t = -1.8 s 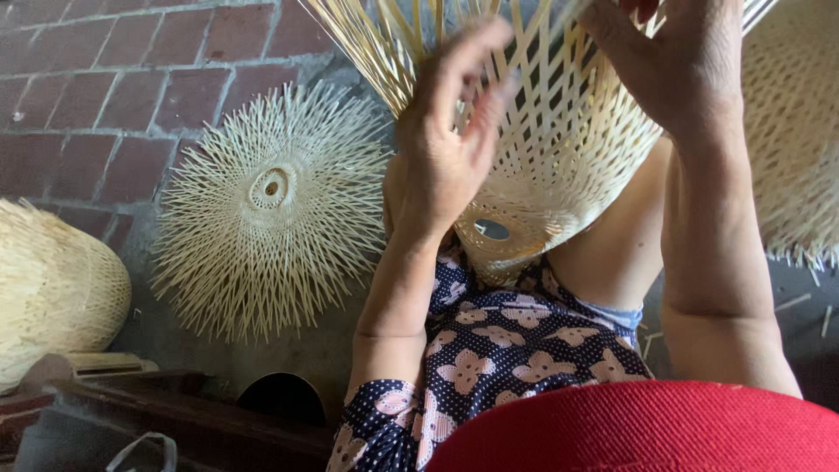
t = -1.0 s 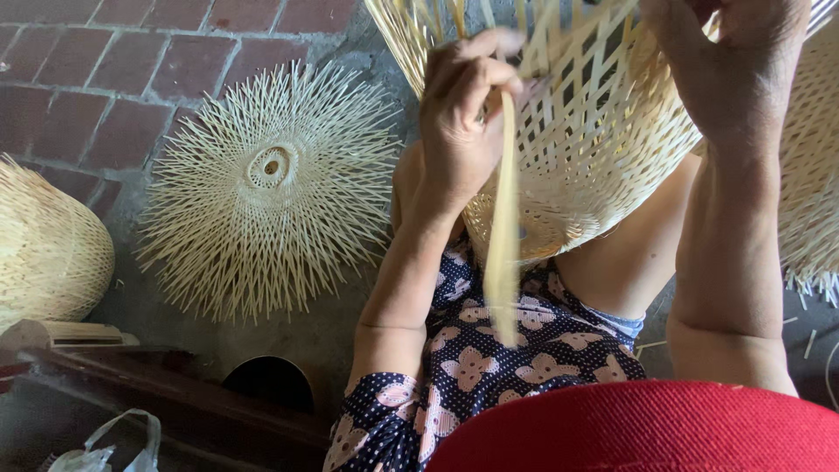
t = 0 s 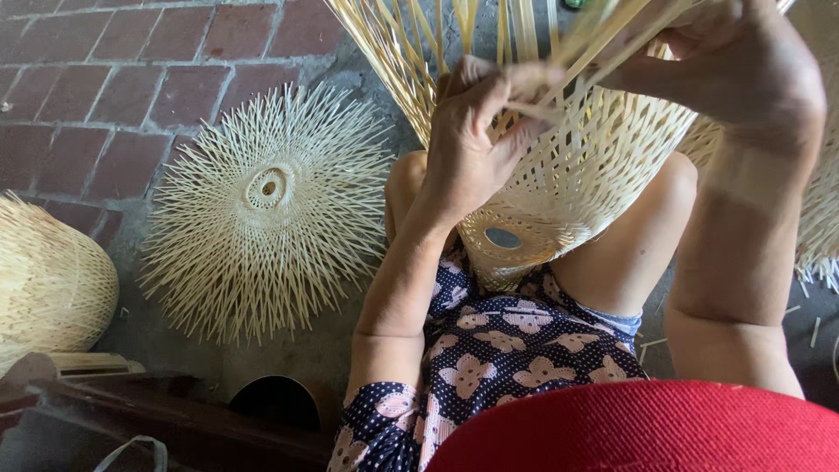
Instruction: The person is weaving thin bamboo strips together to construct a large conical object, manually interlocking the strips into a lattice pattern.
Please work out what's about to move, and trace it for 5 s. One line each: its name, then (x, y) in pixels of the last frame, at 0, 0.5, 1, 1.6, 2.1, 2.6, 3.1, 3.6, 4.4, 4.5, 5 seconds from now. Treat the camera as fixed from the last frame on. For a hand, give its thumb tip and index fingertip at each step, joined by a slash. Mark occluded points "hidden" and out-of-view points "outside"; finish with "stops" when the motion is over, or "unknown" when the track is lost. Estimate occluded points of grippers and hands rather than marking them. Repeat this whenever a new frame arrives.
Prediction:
left hand: (558, 117)/(548, 91) (549, 104)/(534, 83) (527, 98)/(530, 92) (526, 108)/(520, 76) (538, 106)/(535, 96) (547, 114)/(545, 103) (537, 93)/(529, 76) (542, 100)/(533, 89) (542, 97)/(535, 80) (526, 89)/(521, 67) (497, 77)/(489, 72)
right hand: (593, 75)/(595, 46) (618, 50)/(628, 55) (555, 50)/(578, 32) (600, 23)/(601, 6) (547, 65)/(569, 30) (537, 60)/(566, 35) (602, 28)/outside (590, 24)/(596, 6) (594, 38)/(598, 19) (602, 35)/(604, 25) (636, 24)/(654, 24)

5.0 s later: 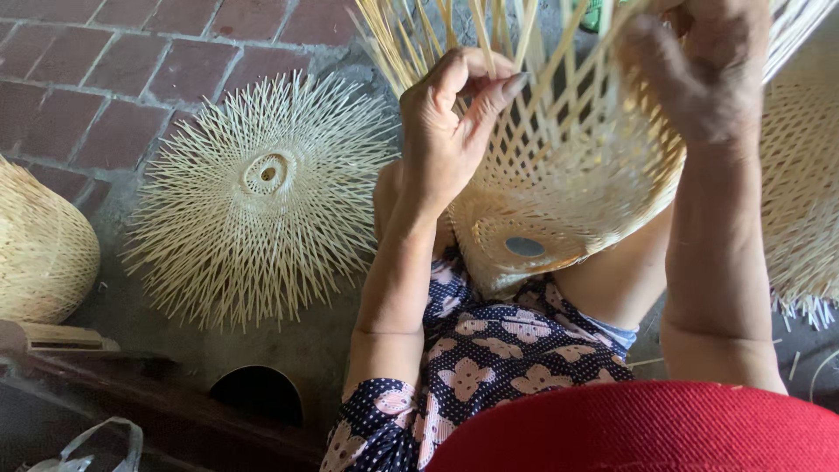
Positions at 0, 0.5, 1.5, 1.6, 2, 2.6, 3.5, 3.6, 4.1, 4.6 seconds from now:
partly woven conical bamboo basket with long loose strips: (557, 151) (576, 153) (573, 162) (571, 162) (571, 160) (563, 163) (563, 164) (563, 164) (564, 160) (563, 156)
left hand: (518, 79)/(510, 74) (583, 110)/(585, 83) (578, 130)/(571, 119) (577, 130)/(571, 119) (574, 128)/(564, 114) (563, 133)/(565, 125) (589, 118)/(577, 113) (588, 120)/(573, 114) (553, 127)/(556, 111) (556, 123)/(559, 115)
right hand: (652, 38)/(668, 40) (682, 56)/(694, 56) (624, 91)/(638, 71) (600, 87)/(621, 63) (635, 97)/(652, 85) (628, 55)/(637, 19) (622, 45)/(638, 20) (620, 48)/(635, 21) (614, 36)/(611, 28) unknown

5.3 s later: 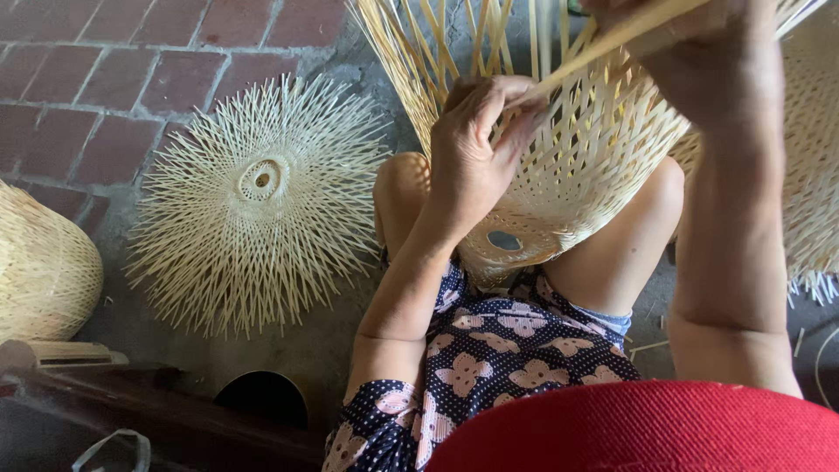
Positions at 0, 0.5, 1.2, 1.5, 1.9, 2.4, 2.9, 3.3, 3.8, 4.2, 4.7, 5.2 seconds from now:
partly woven conical bamboo basket with long loose strips: (551, 147) (548, 141) (561, 134) (578, 124) (582, 139) (577, 140) (564, 143) (562, 143) (557, 151) (566, 143) (567, 139) (576, 140)
left hand: (540, 118)/(534, 96) (495, 83)/(487, 72) (578, 128)/(575, 104) (563, 128)/(552, 127) (580, 155)/(576, 107) (563, 131)/(550, 85) (553, 130)/(539, 112) (558, 125)/(547, 118) (568, 130)/(550, 125) (555, 123)/(544, 110) (549, 117)/(540, 102) (554, 119)/(540, 101)
right hand: (604, 40)/(613, 32) (606, 14)/(607, 27) (724, 60)/(717, 55) (710, 13)/(690, 41) (667, 31)/(679, 37) (628, 61)/(649, 51) (623, 100)/(627, 41) (588, 89)/(615, 46) (640, 41)/(669, 52) (628, 80)/(646, 55) (722, 54)/(727, 44) (641, 77)/(665, 92)

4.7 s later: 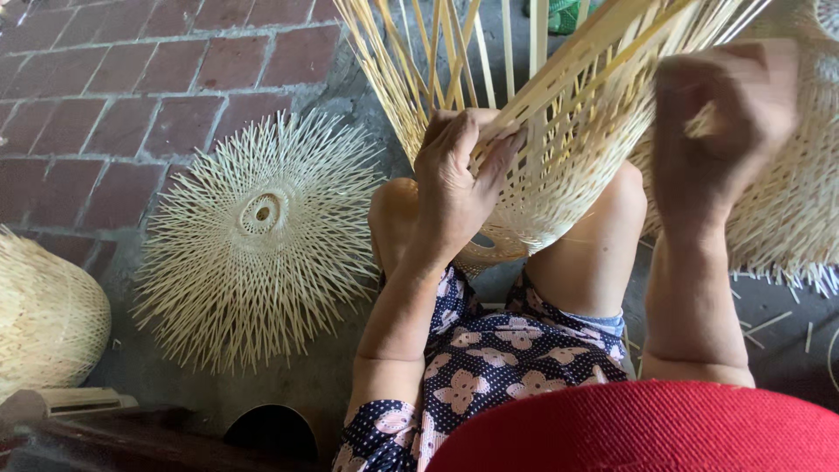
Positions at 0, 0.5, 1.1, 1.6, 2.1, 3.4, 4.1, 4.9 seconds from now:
partly woven conical bamboo basket with long loose strips: (535, 157) (544, 158) (536, 157) (540, 161) (541, 160) (524, 157) (511, 168) (514, 168)
left hand: (516, 138)/(505, 125) (522, 140)/(505, 126) (518, 139)/(497, 125) (518, 122)/(506, 105) (566, 67)/(559, 1) (500, 140)/(494, 118) (505, 132)/(495, 122) (512, 132)/(497, 121)
right hand: (667, 73)/(668, 64) (599, 96)/(622, 108) (613, 78)/(620, 67) (588, 69)/(597, 62) (588, 63)/(595, 62) (551, 62)/(561, 45) (550, 107)/(568, 81) (583, 65)/(582, 38)

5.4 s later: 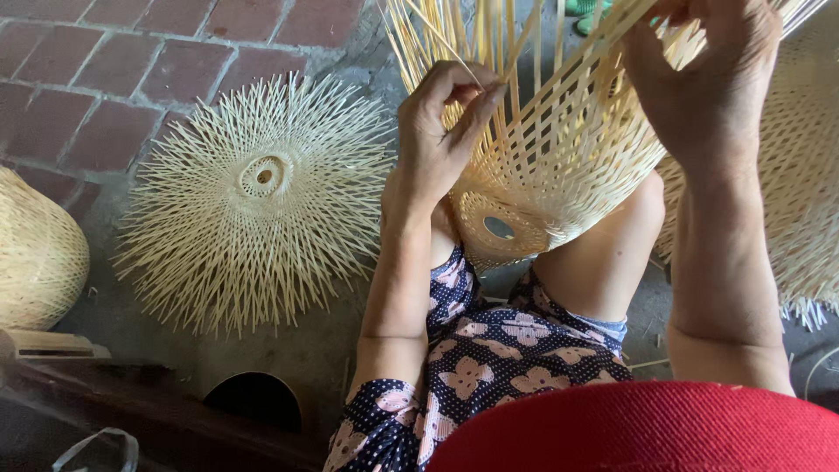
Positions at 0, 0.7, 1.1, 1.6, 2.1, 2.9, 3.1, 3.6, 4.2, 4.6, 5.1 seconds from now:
partly woven conical bamboo basket with long loose strips: (544, 142) (556, 148) (568, 157) (570, 159) (566, 159) (558, 159) (562, 160) (564, 158) (538, 148) stops
left hand: (499, 90)/(497, 76) (622, 126)/(630, 109) (577, 133)/(569, 112) (586, 146)/(571, 116) (582, 143)/(576, 125) (572, 134)/(564, 107) (571, 139)/(560, 129) (574, 131)/(561, 111) (503, 80)/(479, 27) (515, 109)/(504, 76) (529, 116)/(514, 67)
right hand: (665, 51)/(671, 33) (722, 52)/(763, 17) (670, 48)/(666, 37) (643, 65)/(654, 49) (637, 85)/(643, 58) (651, 36)/(657, 55) (621, 59)/(647, 66) (614, 88)/(632, 78) (645, 59)/(649, 64) (649, 61)/(661, 57) (652, 62)/(666, 65)

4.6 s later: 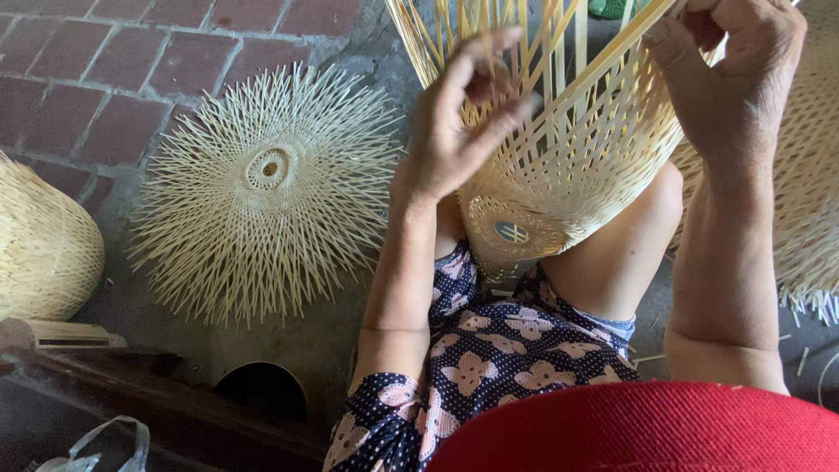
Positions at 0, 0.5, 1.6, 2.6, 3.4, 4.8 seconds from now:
partly woven conical bamboo basket with long loose strips: (551, 138) (551, 136) (564, 145) (561, 150) (566, 149) (581, 147)
left hand: (526, 100)/(514, 66) (541, 108)/(525, 57) (572, 116)/(546, 71) (560, 117)/(556, 85) (555, 115)/(553, 84) (560, 115)/(557, 91)
right hand: (670, 47)/(682, 43) (672, 48)/(688, 51) (662, 30)/(669, 25) (634, 62)/(665, 54) (695, 42)/(716, 35) outside

